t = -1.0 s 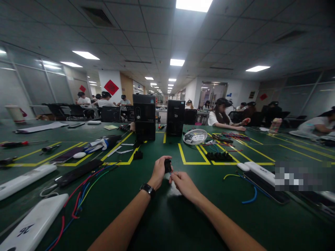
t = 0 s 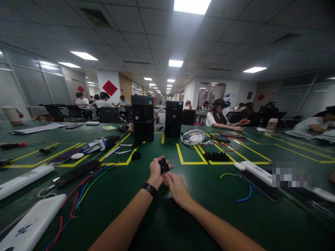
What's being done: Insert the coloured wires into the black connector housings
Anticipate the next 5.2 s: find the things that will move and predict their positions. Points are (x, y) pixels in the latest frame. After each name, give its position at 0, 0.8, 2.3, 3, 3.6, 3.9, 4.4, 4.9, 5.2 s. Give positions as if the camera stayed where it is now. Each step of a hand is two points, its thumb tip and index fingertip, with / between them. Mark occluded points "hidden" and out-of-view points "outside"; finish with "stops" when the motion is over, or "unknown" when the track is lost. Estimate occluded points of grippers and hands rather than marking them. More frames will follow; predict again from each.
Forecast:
black connector housing: (164, 165) (140, 155) (146, 152) stops
black connector housing: hidden hidden hidden hidden hidden hidden hidden (185, 160) (169, 165)
blue wire: (166, 174) (171, 169) hidden hidden (102, 188) stops
yellow-green wire: (227, 174) (227, 174) (227, 174) (227, 174) (227, 174) (225, 175) (216, 172) (208, 169) (191, 170)
left hand: (160, 158)/(163, 156) (138, 150)/(136, 147) (168, 163)/(170, 159) (208, 207)/(207, 198) (200, 203)/(206, 199) (189, 167)/(189, 161) unknown
right hand: (166, 175)/(165, 183) (172, 172)/(170, 180) (144, 151)/(145, 150) (138, 157)/(136, 159) (167, 162)/(163, 160) (230, 170)/(227, 170) (217, 177)/(215, 174) (214, 175)/(214, 176) (198, 167)/(197, 172)

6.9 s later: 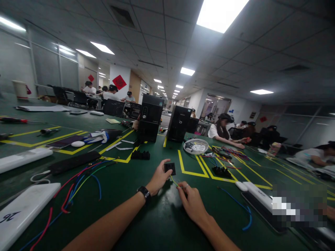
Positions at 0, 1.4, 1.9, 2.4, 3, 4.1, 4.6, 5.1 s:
black connector housing: (170, 168) (175, 171) (169, 176) (166, 173) (162, 170) (163, 171) (163, 170) (165, 169)
yellow-green wire: (174, 182) (180, 181) (175, 183) (172, 180) (168, 179) (167, 179) (166, 179) (170, 176)
left hand: (173, 170)/(171, 160) (175, 167)/(170, 159) (169, 166)/(170, 170) (163, 167)/(164, 164) (160, 164)/(159, 160) (163, 163)/(162, 159) (163, 164)/(162, 161) (163, 160)/(163, 159)
right hand: (180, 187)/(176, 189) (182, 187)/(177, 187) (177, 186)/(173, 191) (172, 185)/(169, 186) (170, 182)/(167, 185) (168, 184)/(164, 186) (166, 186)/(162, 189) (171, 180)/(167, 185)

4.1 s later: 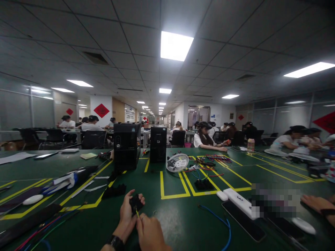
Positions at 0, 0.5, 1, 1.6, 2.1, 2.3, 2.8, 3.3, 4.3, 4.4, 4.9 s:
black connector housing: (136, 204) (136, 203) (138, 200) (140, 196) (139, 198) (139, 200) (142, 198) (130, 201) (138, 187) (136, 187) (132, 184)
yellow-green wire: (138, 214) (138, 214) (142, 209) (143, 208) (143, 207) (138, 212) (143, 208) (140, 207) (136, 219) (135, 220) (133, 222)
left hand: (135, 194)/(135, 190) (134, 196)/(134, 192) (134, 191)/(135, 190) (137, 188)/(136, 185) (136, 188)/(136, 187) (134, 188)/(136, 187) (136, 189)/(138, 184) (125, 188)/(129, 190) (139, 193)/(139, 186) (138, 191)/(138, 184) (133, 188)/(133, 181)
right hand: (140, 219)/(138, 223) (137, 223)/(135, 227) (143, 213)/(139, 221) (143, 213)/(141, 220) (142, 211)/(139, 224) (138, 213)/(136, 227) (141, 210)/(140, 220) (137, 214)/(136, 224) (137, 225)/(132, 235) (137, 226)/(133, 235) (134, 229)/(132, 236)

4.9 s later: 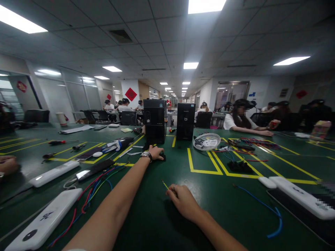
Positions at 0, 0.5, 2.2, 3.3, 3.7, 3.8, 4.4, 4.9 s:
black connector housing: hidden hidden (232, 166) (186, 175) (178, 169) (179, 170) stops
yellow-green wire: (166, 185) (170, 180) (108, 181) stops
blue wire: (256, 198) (256, 198) (256, 198) (206, 181) (188, 175) (183, 177) (183, 179) (182, 181)
left hand: (164, 159)/(163, 153) (168, 152)/(167, 152) (199, 198)/(204, 197) (186, 179)/(186, 169) (177, 168)/(178, 162) (178, 169)/(179, 162) (180, 171)/(182, 163) (180, 171)/(181, 162)
right hand: (169, 191)/(167, 196) (174, 182)/(170, 186) (223, 169)/(223, 168) (189, 175)/(189, 178) (188, 175)/(189, 182) (186, 177)/(186, 185) (184, 179)/(185, 189) (185, 179)/(186, 189)

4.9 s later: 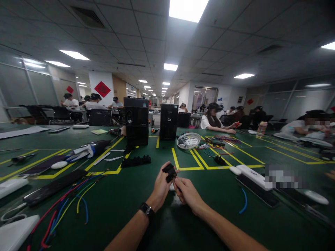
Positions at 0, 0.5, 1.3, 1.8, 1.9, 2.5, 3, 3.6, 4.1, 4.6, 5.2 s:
black connector housing: (170, 172) (170, 173) (169, 178) (170, 178) (172, 177) (171, 179) (163, 180) (163, 179) (163, 177) (150, 166) (166, 180)
blue wire: (174, 181) (174, 182) (175, 191) (175, 193) (175, 194) (175, 196) (167, 190) (166, 189) (166, 187) (165, 193) (167, 174)
left hand: (169, 172)/(169, 162) (169, 170)/(171, 163) (170, 172)/(172, 171) (171, 168)/(173, 170) (171, 169)/(173, 172) (171, 169)/(176, 169) (161, 169)/(164, 172) (158, 170)/(163, 170) (160, 167)/(163, 165) (148, 160)/(150, 158) (157, 166)/(161, 168)
right hand: (175, 178)/(176, 188) (173, 180)/(175, 190) (171, 182)/(174, 197) (171, 182)/(175, 199) (172, 182)/(175, 198) (171, 184)/(171, 199) (169, 191)/(168, 202) (168, 194)/(167, 201) (169, 190)/(168, 200) (169, 194)/(169, 205) (166, 184)/(167, 177)

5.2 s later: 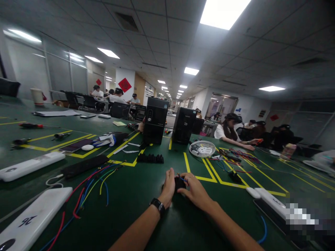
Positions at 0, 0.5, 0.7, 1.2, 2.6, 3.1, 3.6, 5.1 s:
black connector housing: (179, 184) (169, 159) stops
black connector housing: (235, 177) (235, 177) (235, 177) (235, 177) (235, 177) (234, 176) (234, 175) (178, 173)
blue wire: (183, 179) hidden hidden hidden (140, 164) (109, 181) stops
blue wire: (265, 230) (265, 230) (265, 230) (265, 230) (265, 230) (265, 230) hidden (187, 179)
left hand: (172, 168)/(174, 171) (194, 189)/(197, 186) (193, 187)/(196, 184) (194, 188)/(198, 179) (196, 196)/(197, 192) (194, 198)/(196, 201) (192, 192)/(195, 194) (180, 170)/(177, 167)
right hand: (179, 188)/(181, 181) (170, 162)/(169, 157) (169, 161)/(168, 156) (168, 161)/(167, 155) (138, 154)/(136, 161) (204, 181)/(195, 177) (223, 166)/(226, 162) (186, 180)/(185, 186)

